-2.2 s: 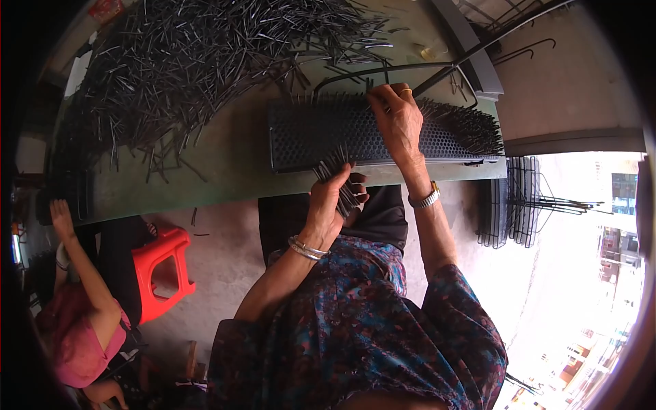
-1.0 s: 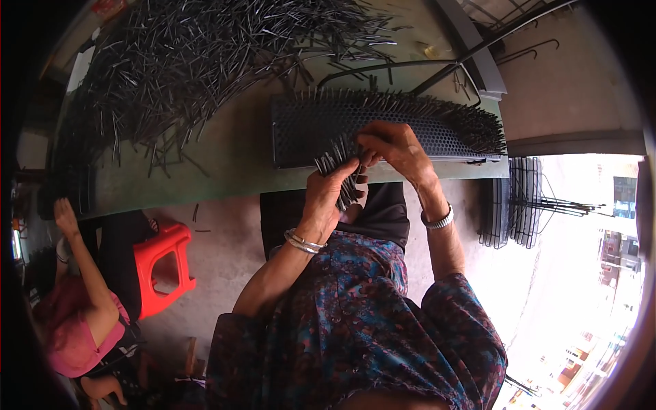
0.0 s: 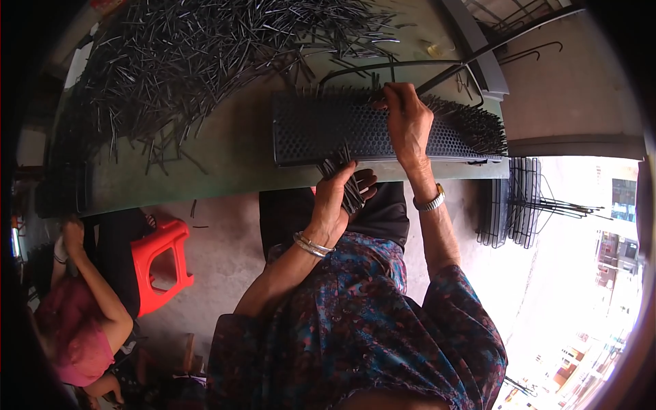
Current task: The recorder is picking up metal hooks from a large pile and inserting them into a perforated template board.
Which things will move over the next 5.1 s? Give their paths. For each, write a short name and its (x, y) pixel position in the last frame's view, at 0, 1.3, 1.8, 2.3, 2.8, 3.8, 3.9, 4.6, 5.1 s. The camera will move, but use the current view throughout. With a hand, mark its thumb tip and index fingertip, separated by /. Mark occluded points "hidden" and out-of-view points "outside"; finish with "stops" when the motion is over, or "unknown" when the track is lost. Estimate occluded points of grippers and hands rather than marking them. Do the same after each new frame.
right hand: (390, 90)/(389, 87) (374, 93)/(375, 87) (365, 94)/(367, 82) (355, 144)/(355, 141) (388, 96)/(389, 93) (362, 89)/(364, 83) (362, 90)/(364, 83) (355, 140)/(352, 140) (364, 131)/(361, 133)

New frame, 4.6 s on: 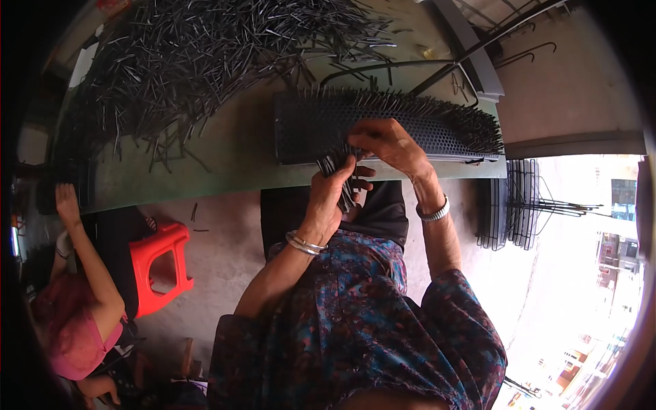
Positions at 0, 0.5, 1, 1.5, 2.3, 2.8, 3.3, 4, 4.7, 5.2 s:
thin dark metal hook: (352, 149) (355, 147) (373, 93) hidden hidden hidden hidden hidden hidden hidden
left hand: (354, 155)/(362, 158) (342, 152)/(350, 154) (343, 157)/(353, 161) (341, 162)/(351, 163) (346, 157)/(356, 162) (344, 154)/(354, 156) (355, 159)/(363, 162) (344, 165)/(354, 166) (346, 160)/(354, 166) (339, 155)/(348, 158)
right hand: (354, 138)/(351, 138) (363, 129)/(360, 132) (376, 86)/(379, 85) (356, 87)/(358, 83) (352, 85)/(352, 80) (356, 125)/(358, 115) (360, 137)/(355, 138) (362, 90)/(367, 87) (358, 97)/(359, 93) (351, 91)/(353, 84)

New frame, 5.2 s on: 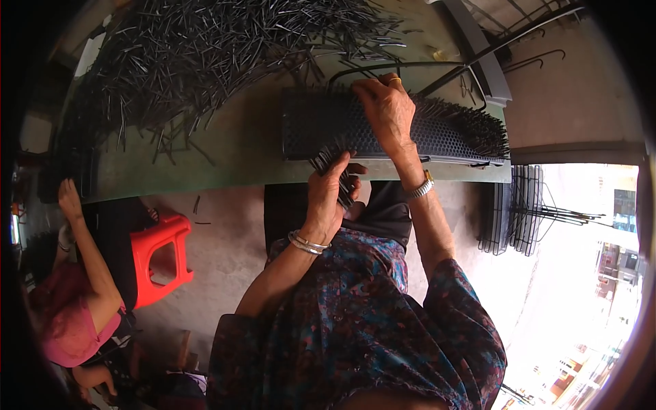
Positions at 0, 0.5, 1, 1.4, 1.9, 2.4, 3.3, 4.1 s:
right hand: (360, 90)/(362, 82) (350, 134)/(350, 126) (353, 141)/(350, 139) (352, 142)/(351, 141) (354, 139)/(351, 142) (354, 137)/(353, 141) (368, 83)/(372, 79) (353, 85)/(357, 80)

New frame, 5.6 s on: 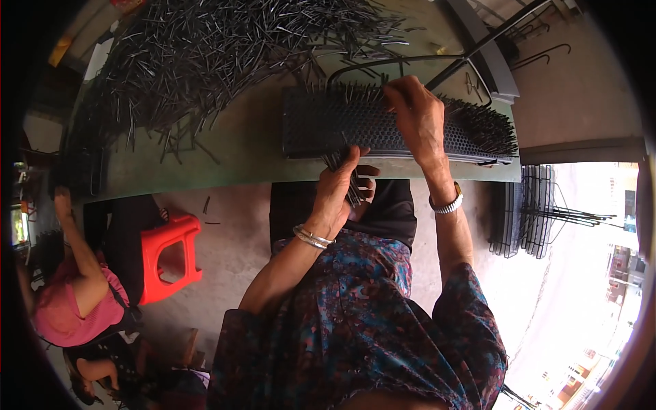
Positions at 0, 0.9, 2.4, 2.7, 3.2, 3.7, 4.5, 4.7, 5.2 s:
bundle of dark metal hooks: (345, 175) (350, 174) (354, 169) (355, 173) (356, 170) (356, 169) (362, 173) stops
left hand: (354, 148)/(367, 153) (358, 157)/(366, 160) (366, 154)/(373, 156) (364, 152)/(375, 154) (368, 151)/(380, 157) (367, 152)/(379, 155) (377, 155)/(389, 162) (380, 146)/(393, 153) (376, 153)/(386, 163)
right hand: (391, 89)/(392, 87) (369, 82)/(372, 78) (377, 136)/(371, 138) (402, 90)/(399, 86) (394, 87)/(392, 84) (379, 97)/(376, 86) (375, 141)/(374, 141) (384, 135)/(382, 137) (404, 86)/(403, 85)

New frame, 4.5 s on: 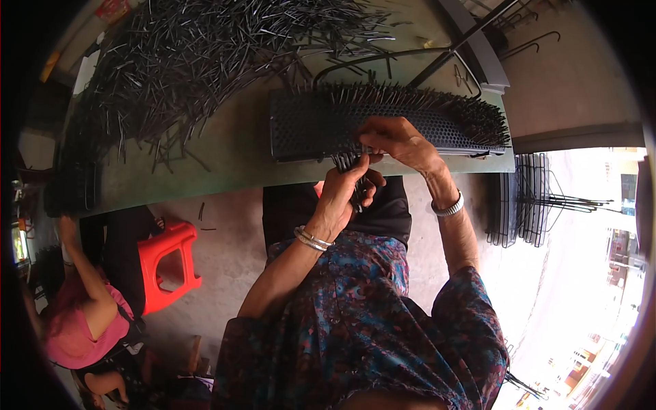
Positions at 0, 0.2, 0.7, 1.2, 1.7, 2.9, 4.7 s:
bundle of dark metal hooks: (352, 173) (355, 170) (356, 175) (353, 175) (350, 172) (359, 170) (381, 167)
left hand: (366, 153)/(379, 160) (368, 145)/(383, 151) (366, 151)/(376, 160) (358, 153)/(369, 158) (356, 154)/(367, 159) (369, 149)/(379, 156) (390, 156)/(398, 164)
right hand: (363, 139)/(362, 140) (372, 133)/(370, 135) (390, 82)/(388, 81) (390, 81)/(387, 81) (379, 91)/(378, 83) (434, 110)/(433, 112) (437, 102)/(437, 96)

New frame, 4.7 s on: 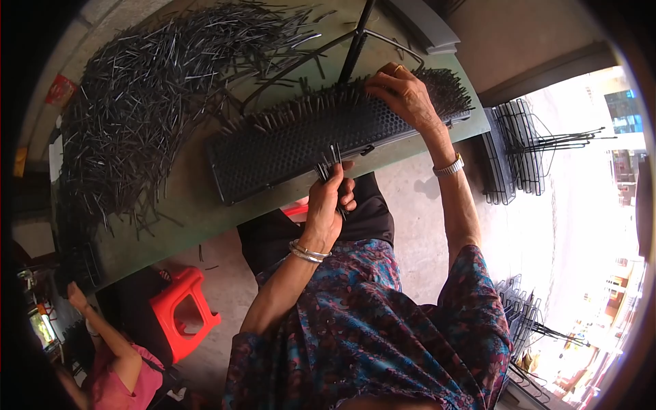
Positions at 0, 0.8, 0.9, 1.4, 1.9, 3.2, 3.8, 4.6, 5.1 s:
bundle of dark metal hooks: (333, 176) (335, 173) (336, 173) (343, 169) (341, 170) (343, 173) (349, 167) (360, 164) (354, 166)
thin dark metal hook: hidden hidden hidden hidden hidden hidden hidden (376, 148) (387, 127)
left hand: (339, 163)/(351, 167) (342, 159)/(355, 164) (344, 158)/(357, 161) (358, 157)/(367, 155) (354, 157)/(363, 158) (349, 156)/(362, 161) (355, 151)/(369, 157) (382, 155)/(387, 157) (365, 150)/(374, 156)
right hand: (373, 89)/(372, 82) (376, 94)/(375, 87) (373, 94)/(373, 87) (359, 141)/(356, 139) (399, 97)/(397, 98) (381, 83)/(377, 75) (380, 88)/(379, 79) (378, 134)/(379, 139) (406, 107)/(402, 108)

